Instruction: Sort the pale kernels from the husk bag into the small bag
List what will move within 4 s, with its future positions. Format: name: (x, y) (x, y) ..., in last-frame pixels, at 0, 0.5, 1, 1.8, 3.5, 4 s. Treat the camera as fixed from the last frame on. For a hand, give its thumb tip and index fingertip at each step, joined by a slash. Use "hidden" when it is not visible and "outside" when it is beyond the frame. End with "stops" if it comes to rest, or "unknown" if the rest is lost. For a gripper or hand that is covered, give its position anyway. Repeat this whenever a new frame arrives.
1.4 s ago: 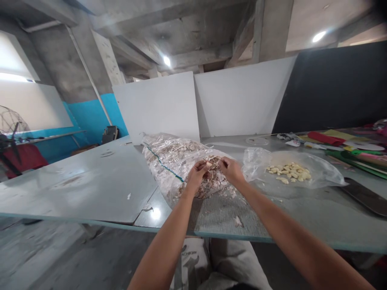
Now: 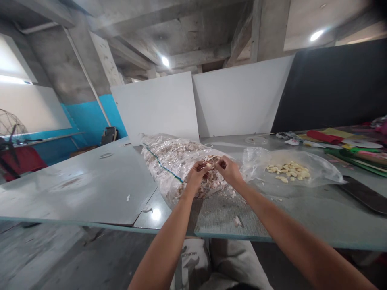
left hand: (210, 166)/(206, 164) (213, 171)/(209, 168) (213, 171)/(209, 169) (212, 169)/(209, 166) (200, 164)/(202, 161) (188, 161)/(193, 170)

